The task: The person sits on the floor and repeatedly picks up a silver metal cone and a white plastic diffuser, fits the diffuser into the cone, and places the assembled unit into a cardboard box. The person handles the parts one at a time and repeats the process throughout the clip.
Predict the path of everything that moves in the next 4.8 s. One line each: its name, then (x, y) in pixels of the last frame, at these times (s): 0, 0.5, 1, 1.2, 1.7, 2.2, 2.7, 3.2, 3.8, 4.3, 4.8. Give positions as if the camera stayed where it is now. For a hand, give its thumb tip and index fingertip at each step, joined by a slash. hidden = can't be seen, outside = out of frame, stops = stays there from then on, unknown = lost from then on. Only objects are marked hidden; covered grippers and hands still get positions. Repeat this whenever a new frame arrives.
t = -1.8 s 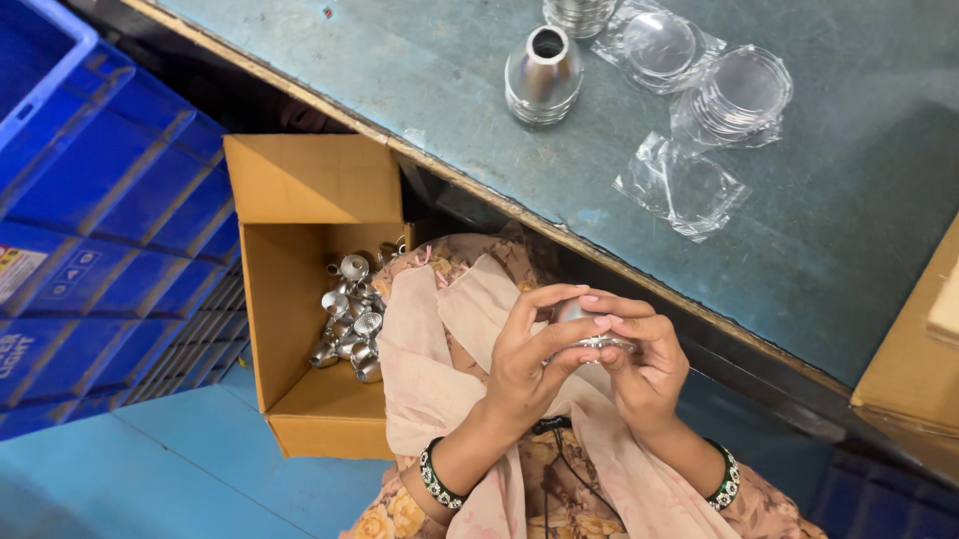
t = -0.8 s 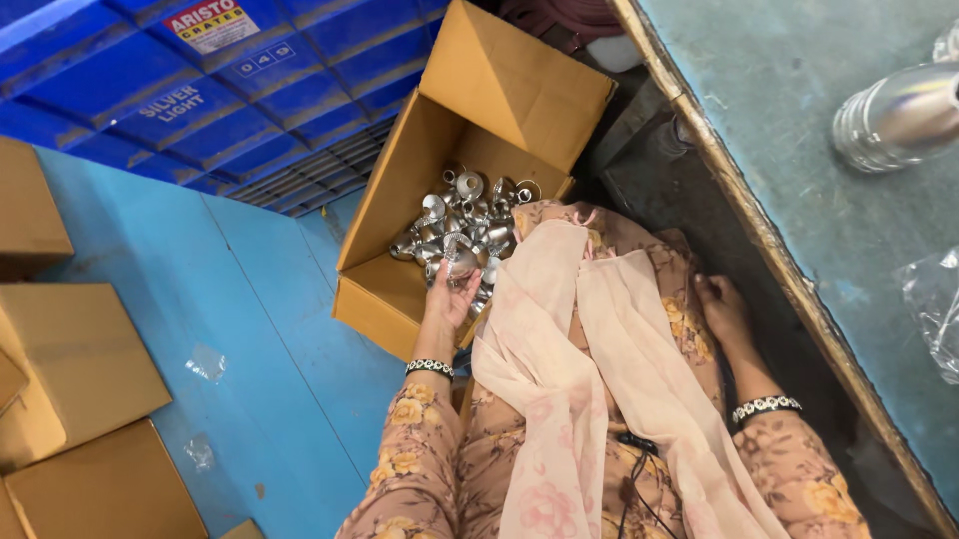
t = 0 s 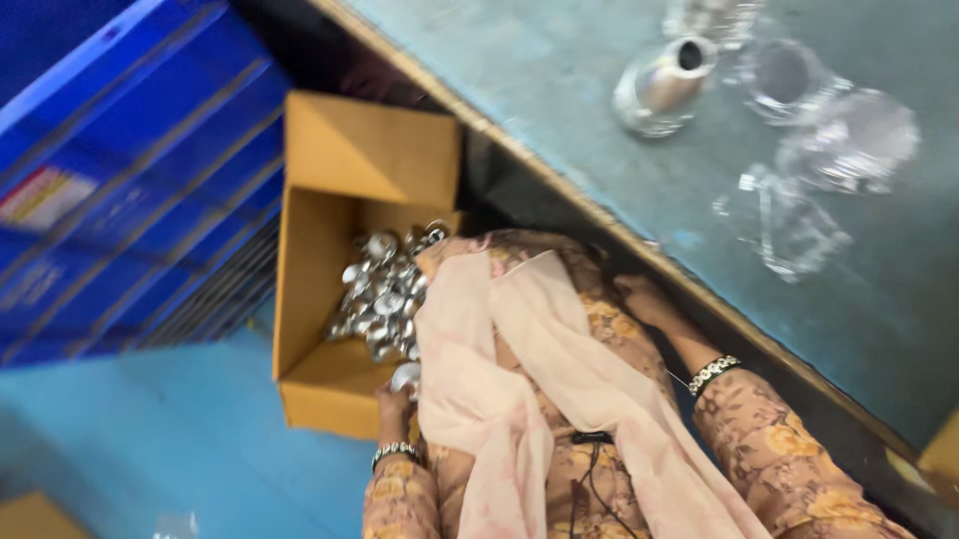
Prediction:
silver reflector cone: (405, 379) (402, 346) hidden hidden hidden hidden hidden hidden hidden hidden hidden
silver reflector cone: (673, 75) (673, 75) (853, 40) (885, 232) (812, 266) (827, 267) (837, 284) (784, 334) (741, 333) (734, 333) (701, 335)
clear plastic diffuser disc: hidden hidden hidden hidden (828, 74) (905, 44) (839, 281) (778, 343) (734, 339) (727, 339) (719, 346)
left hand: (413, 379)/(404, 372) (418, 341)/(397, 334) (439, 282)/(424, 263) (666, 235)/(673, 206) (807, 115)/(871, 39) outside (802, 301)/(796, 255) (774, 407)/(793, 301) (753, 412)/(774, 318) (744, 406)/(770, 320) (722, 390)/(767, 339)
right hand: (616, 288)/(606, 282) (702, 157)/(740, 121) (901, 88)/(901, 51) outside/(930, 236) (925, 300)/(877, 304) (944, 300)/(887, 300) (958, 322)/(883, 316) (813, 378)/(824, 357) (779, 359)/(774, 363) (769, 357)/(762, 357) (699, 392)/(738, 301)

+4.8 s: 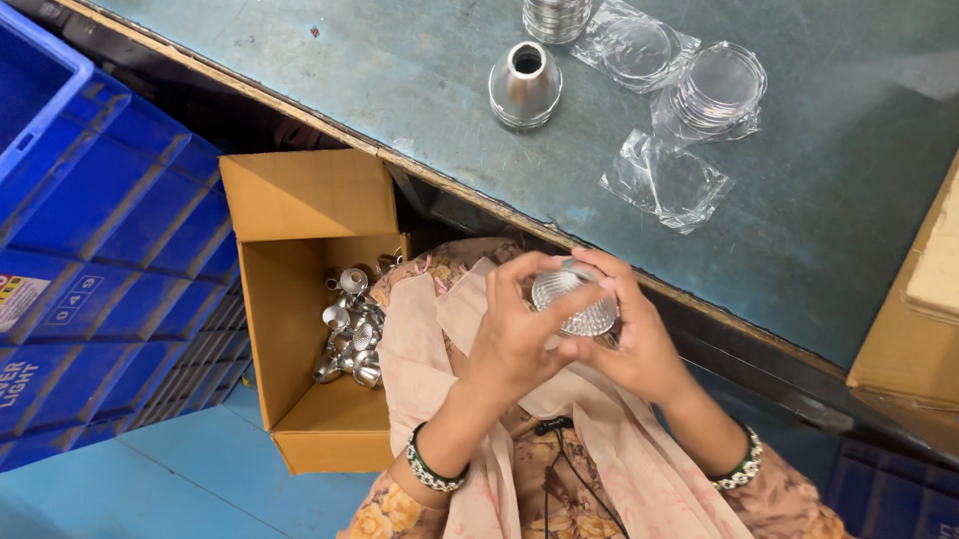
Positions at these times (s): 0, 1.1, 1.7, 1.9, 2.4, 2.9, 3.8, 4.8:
silver reflector cone: (575, 298) (571, 314) (555, 319) (558, 322) (562, 320) (558, 319) (549, 322) (550, 322)
clear plastic diffuser disc: (574, 304) (571, 317) (551, 320) (548, 326) (547, 325) (544, 324) (544, 325) (551, 337)
left hand: (591, 342)/(596, 287) (566, 314)/(545, 260) (571, 358)/(568, 284) (567, 361)/(558, 281) (560, 369)/(553, 289) (559, 370)/(551, 291) (565, 365)/(558, 300) (556, 350)/(533, 298)
right hand: (567, 349)/(586, 260) (579, 310)/(567, 274) (578, 337)/(553, 281) (579, 346)/(557, 285) (578, 344)/(562, 282) (576, 344)/(557, 284) (553, 362)/(551, 277) (568, 343)/(562, 297)

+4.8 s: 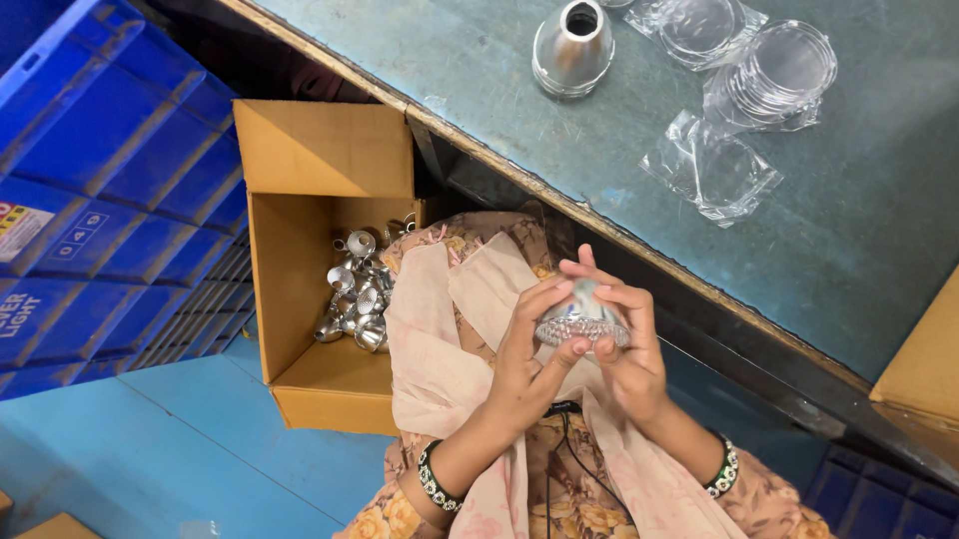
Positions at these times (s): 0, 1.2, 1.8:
silver reflector cone: (581, 314) (585, 306) (501, 275)
clear plastic diffuser disc: (581, 331) (588, 323) (493, 284)
left hand: (584, 344)/(564, 287) (583, 340)/(586, 306) (470, 275)/(476, 257)
right hand: (601, 339)/(597, 290) (605, 329)/(606, 299) (557, 320)/(574, 268)

